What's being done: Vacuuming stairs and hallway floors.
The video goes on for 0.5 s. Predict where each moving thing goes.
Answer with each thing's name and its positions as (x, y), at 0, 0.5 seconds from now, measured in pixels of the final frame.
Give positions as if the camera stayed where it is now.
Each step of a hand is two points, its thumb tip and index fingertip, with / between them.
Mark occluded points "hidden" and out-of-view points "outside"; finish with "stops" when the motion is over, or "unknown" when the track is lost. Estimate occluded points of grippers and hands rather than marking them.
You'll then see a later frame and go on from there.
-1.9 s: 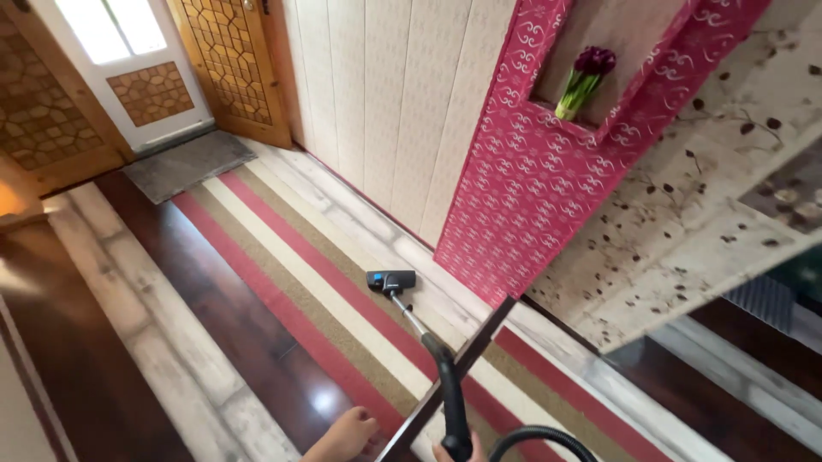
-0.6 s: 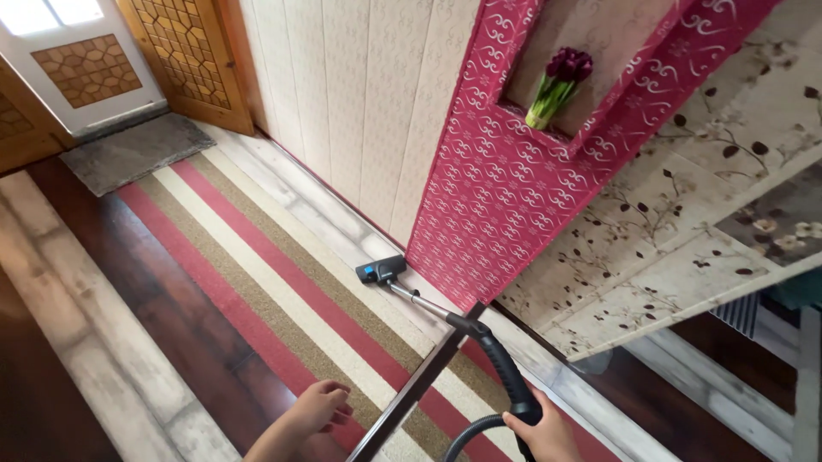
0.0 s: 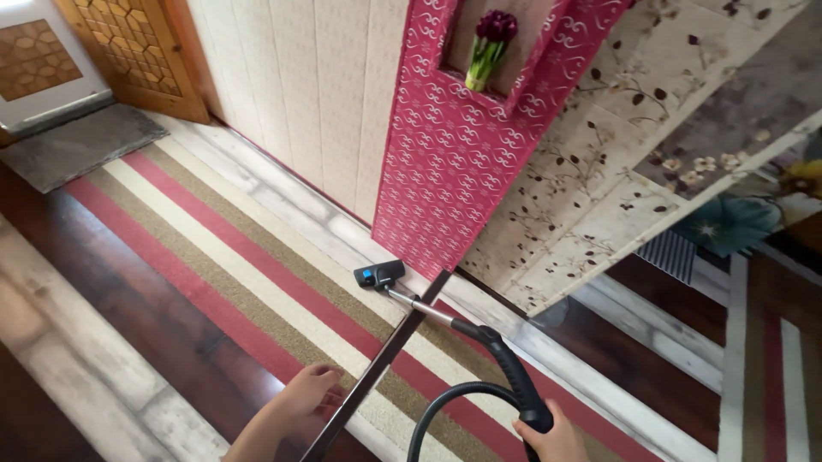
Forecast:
vacuum cleaner wand with black handle and floor head: (455, 323) (439, 353)
left hand: (338, 376)/(344, 374) (312, 387)/(318, 387)
right hand: (515, 424)/(535, 406) (462, 450)/(491, 432)

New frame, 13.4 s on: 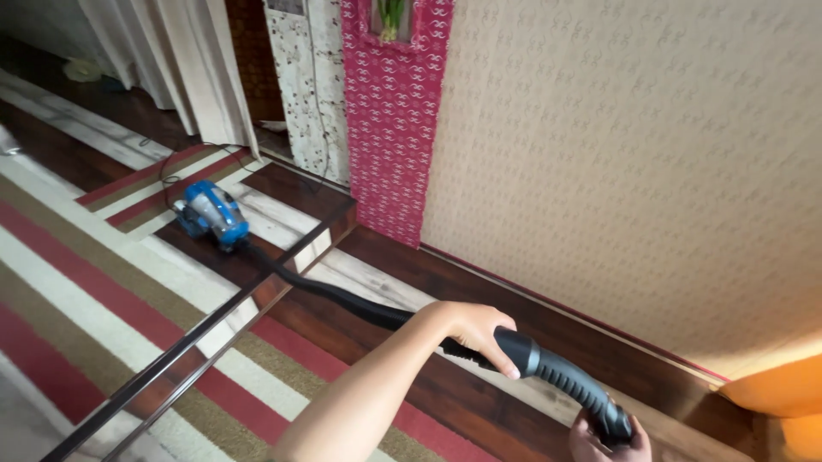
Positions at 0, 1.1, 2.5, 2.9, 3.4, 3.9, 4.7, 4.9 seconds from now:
vacuum cleaner wand with black handle and floor head: (565, 379) (592, 448) outside outside outside outside outside outside
left hand: (510, 380)/(506, 349) (540, 430)/(538, 420) outside outside outside outside outside outside

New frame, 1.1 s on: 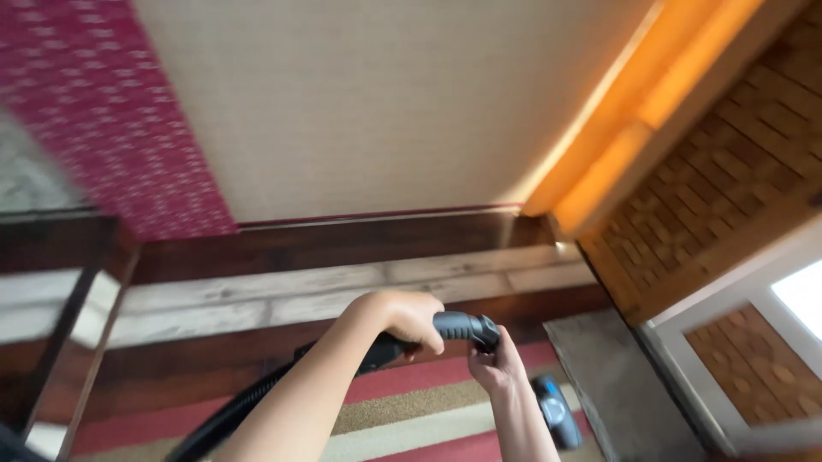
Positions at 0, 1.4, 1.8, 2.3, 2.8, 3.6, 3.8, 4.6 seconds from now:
vacuum cleaner wand with black handle and floor head: (473, 329) (656, 434) (634, 433) (594, 425) (657, 433) (580, 392) (573, 392) (615, 363)
left hand: (438, 355)/(431, 345) outside/(583, 449) outside/(567, 439) (510, 456)/(521, 426) outside/(584, 449) (527, 430)/(519, 394) (508, 431)/(509, 397) (536, 403)/(539, 376)
right hand: (493, 322)/(490, 322) (622, 441)/(603, 441) (591, 430)/(583, 434) (546, 412)/(550, 416) (614, 436)/(608, 439) (556, 379)/(548, 384) (534, 382)/(530, 388) (570, 354)/(570, 362)

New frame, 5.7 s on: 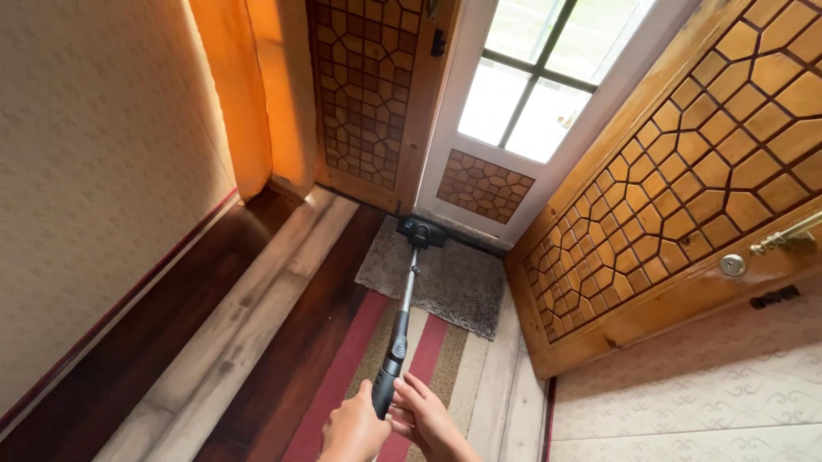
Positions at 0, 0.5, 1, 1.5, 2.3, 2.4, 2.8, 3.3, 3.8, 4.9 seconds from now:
vacuum cleaner wand with black handle and floor head: (402, 321) (346, 381) (325, 373) (360, 297) (221, 399) (196, 422) (162, 413) (254, 274) (261, 273) (219, 351)
left hand: (383, 420)/(370, 396) outside/(293, 436) outside/(279, 431) (353, 399)/(331, 355) outside/(178, 456) outside outside (219, 360)/(214, 318) (240, 358)/(237, 332) (211, 404)/(210, 387)
right hand: (397, 379)/(404, 373) (303, 430)/(322, 413) (283, 433)/(303, 409) (336, 344)/(348, 328) (179, 443)/(199, 430) outside/(170, 453) (145, 449)/outside (335, 376)/(325, 375) (356, 390)/(356, 387) unknown

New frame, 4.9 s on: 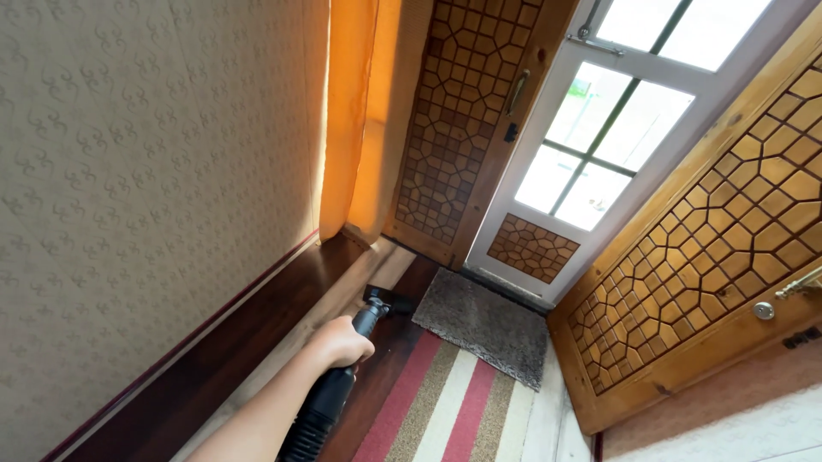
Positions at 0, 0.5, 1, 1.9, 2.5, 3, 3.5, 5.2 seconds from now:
vacuum cleaner wand with black handle and floor head: (367, 318) (385, 298) (398, 280) (358, 330) (287, 365) (333, 290) (341, 259) (234, 298)
left hand: (362, 354)/(355, 346) (373, 343)/(368, 325) (377, 341)/(364, 311) (329, 409)/(312, 374) (255, 460)/(240, 428) (325, 369)/(303, 350) (324, 327)/(309, 305) (181, 380)/(178, 362)

